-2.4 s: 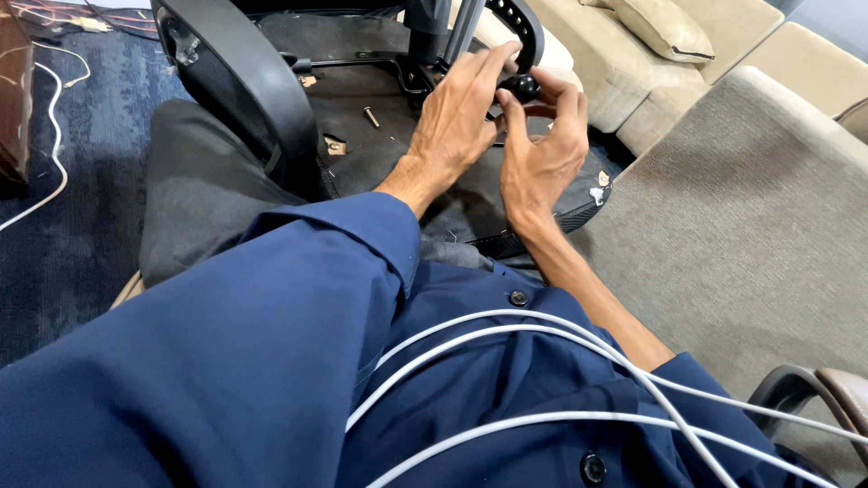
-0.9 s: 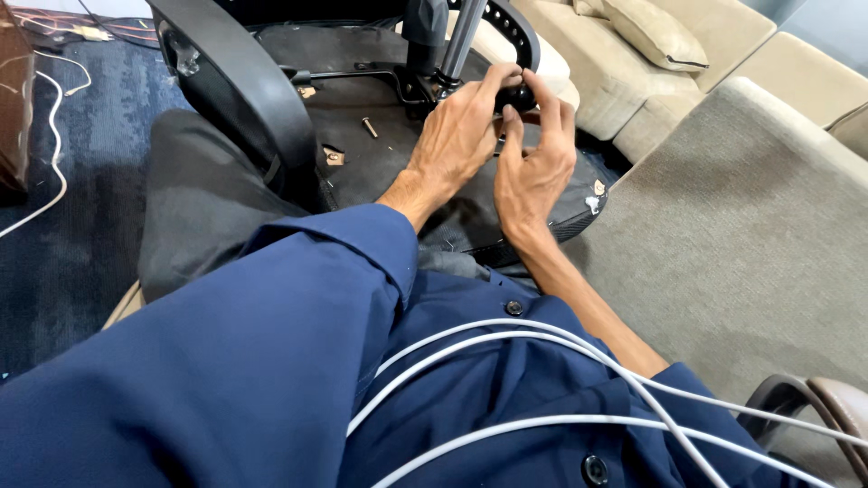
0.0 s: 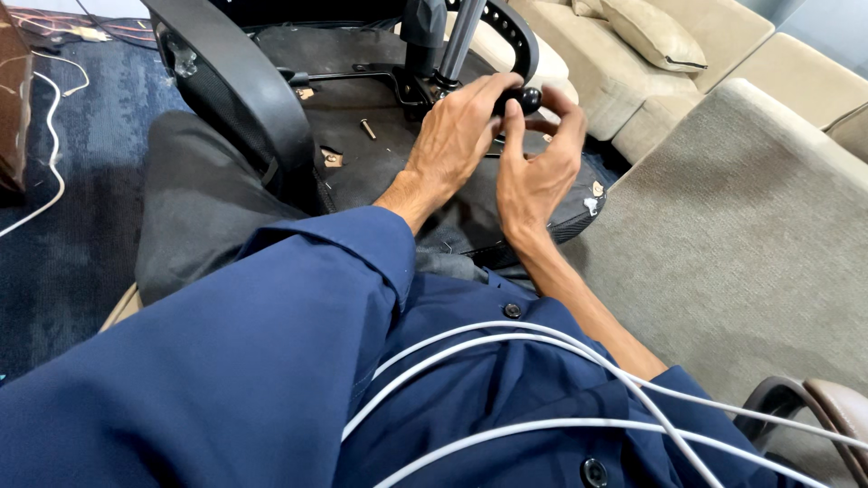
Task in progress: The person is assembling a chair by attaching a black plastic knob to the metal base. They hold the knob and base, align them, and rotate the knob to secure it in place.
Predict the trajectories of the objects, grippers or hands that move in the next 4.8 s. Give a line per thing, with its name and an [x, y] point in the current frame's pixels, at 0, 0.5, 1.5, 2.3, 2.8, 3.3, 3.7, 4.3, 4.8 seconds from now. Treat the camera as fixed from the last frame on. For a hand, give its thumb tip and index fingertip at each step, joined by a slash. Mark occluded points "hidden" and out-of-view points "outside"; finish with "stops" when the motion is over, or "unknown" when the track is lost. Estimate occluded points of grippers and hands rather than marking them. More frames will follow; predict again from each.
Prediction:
black-handled screwdriver: [515, 102] [516, 106] [515, 109] [494, 121] [503, 123] [508, 125] [510, 130] [525, 124] [537, 129]
left hand: [496, 118]/[513, 76] [491, 119]/[514, 80] [495, 122]/[490, 82] [476, 88]/[488, 122] [488, 93]/[493, 131] [490, 100]/[495, 124] [490, 112]/[497, 124] [491, 154]/[465, 114] [462, 161]/[427, 140]
right hand: [512, 107]/[545, 93] [506, 101]/[542, 102] [500, 105]/[539, 102] [478, 134]/[492, 96] [492, 131]/[520, 93] [488, 121]/[523, 92] [487, 114]/[523, 128] [548, 104]/[548, 123] [579, 97]/[563, 128]

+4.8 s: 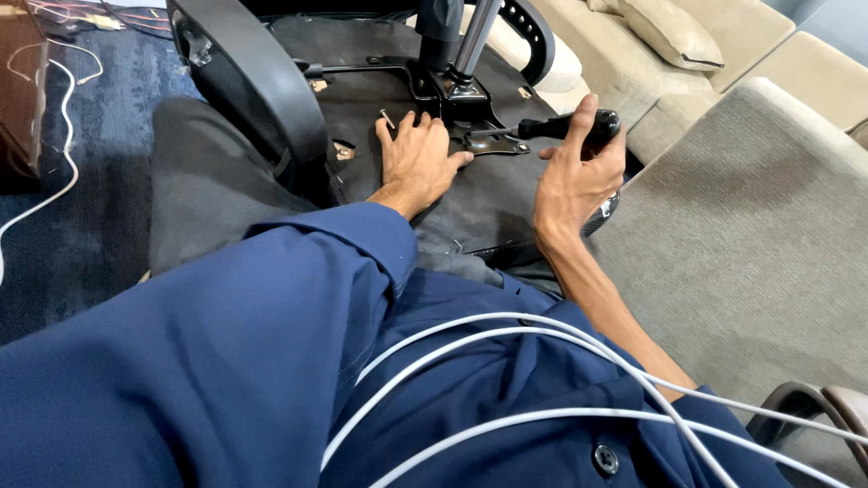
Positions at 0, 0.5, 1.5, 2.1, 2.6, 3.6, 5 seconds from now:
black-handled screwdriver: [548, 127] [560, 125] [513, 100] [473, 73] [493, 67] [505, 68] [501, 70]
left hand: [471, 159]/[436, 137] [461, 155]/[430, 136] [432, 158]/[429, 134] [465, 120]/[465, 111] [475, 114]/[465, 98] [496, 94]/[494, 72] [497, 93]/[487, 62]
right hand: [592, 96]/[574, 127] [607, 91]/[587, 119] [549, 48]/[543, 87] [479, 19]/[493, 18] [478, 58]/[507, 51] [517, 42]/[535, 1] [499, 50]/[538, 21]

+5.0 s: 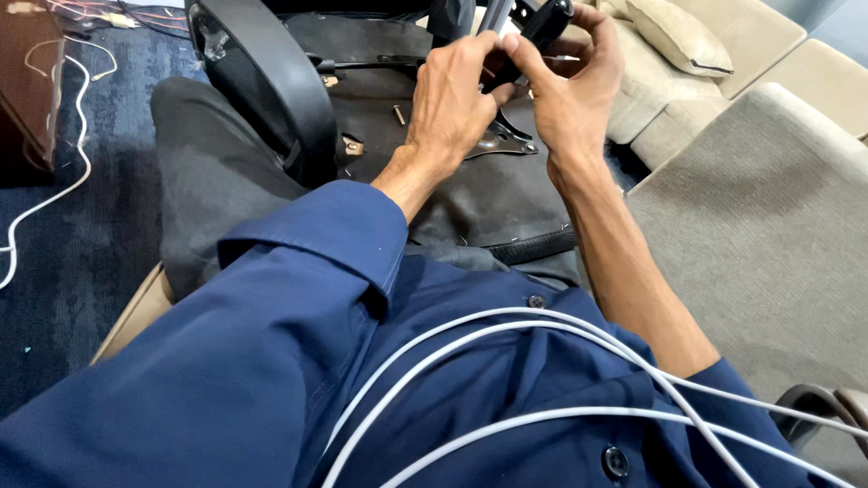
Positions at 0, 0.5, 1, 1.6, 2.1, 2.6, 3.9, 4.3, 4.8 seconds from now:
left hand: [510, 86]/[501, 54] [522, 86]/[509, 42] [531, 88]/[512, 35] [515, 84]/[510, 45] [518, 88]/[516, 42] [512, 81]/[509, 31] [512, 88]/[506, 45] [526, 90]/[512, 40] [512, 82]/[508, 45]
right hand: [515, 41]/[555, 13] [524, 40]/[557, 8] [538, 33]/outside [530, 37]/outside [535, 36]/outside [540, 37]/outside [522, 41]/[549, 22] [528, 35]/[551, 7] [530, 31]/outside

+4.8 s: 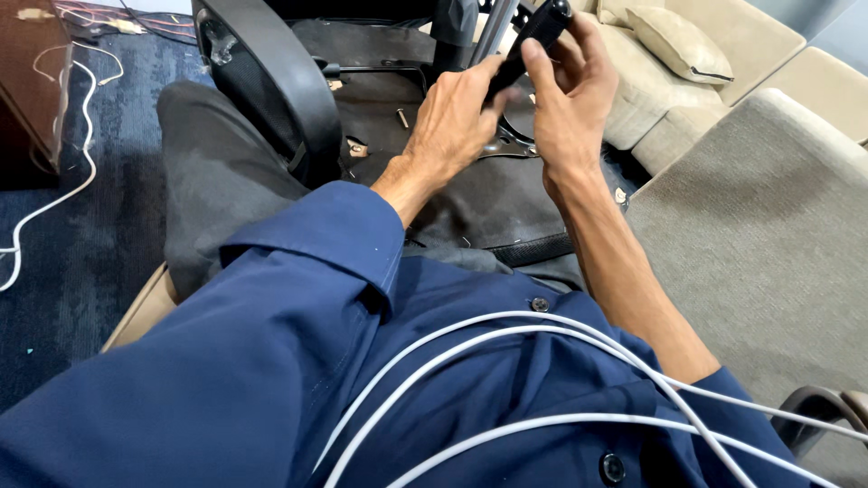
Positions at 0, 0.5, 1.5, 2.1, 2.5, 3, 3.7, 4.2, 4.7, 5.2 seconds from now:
right hand: [526, 42]/[550, 5] [530, 46]/[553, 9] [532, 39]/outside [528, 42]/[560, 6] [536, 30]/[547, 1] [537, 26]/outside [540, 39]/outside [550, 35]/outside [554, 40]/outside [509, 31]/[524, 12]

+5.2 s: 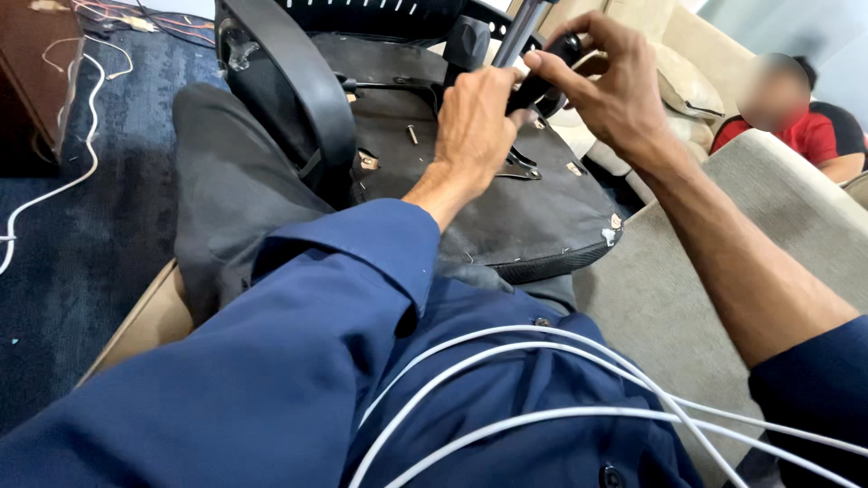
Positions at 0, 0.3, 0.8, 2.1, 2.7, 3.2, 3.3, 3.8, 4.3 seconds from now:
black-handled screwdriver: [533, 87] [538, 100] [533, 89] [528, 97] [532, 99] [534, 103] [533, 98] [541, 104] [534, 102]
left hand: [532, 109]/[520, 70] [516, 100]/[526, 89] [528, 111]/[521, 88] [535, 122]/[523, 87] [537, 123]/[524, 90] [541, 125]/[525, 86] [537, 120]/[523, 90] [536, 128]/[524, 100] [542, 127]/[533, 93]
right hand: [534, 55]/[549, 38] [559, 85]/[559, 48] [568, 62]/[568, 31] [549, 77]/[567, 39] [551, 71]/[561, 41] [548, 79]/[567, 50] [559, 66]/[564, 41] [561, 77]/[568, 56] [552, 79]/[560, 46]

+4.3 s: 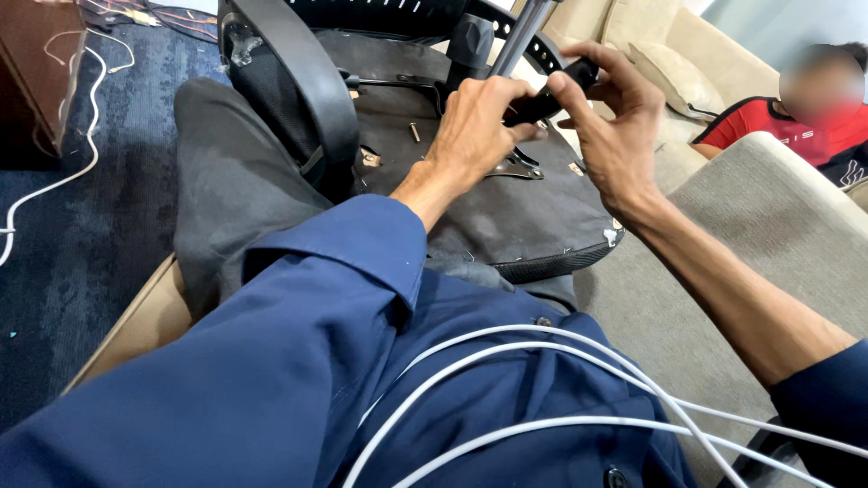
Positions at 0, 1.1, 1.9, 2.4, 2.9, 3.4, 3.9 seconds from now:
left hand: [545, 131]/[537, 97] [539, 119]/[532, 92] [541, 130]/[524, 97] [538, 120]/[534, 89] [535, 113]/[531, 90] stops
right hand: [557, 83]/[566, 50] [572, 64]/[572, 31] [552, 86]/[560, 56] [551, 89]/[558, 57] [554, 89]/[556, 58] [553, 86]/[555, 61] [560, 86]/[568, 53]

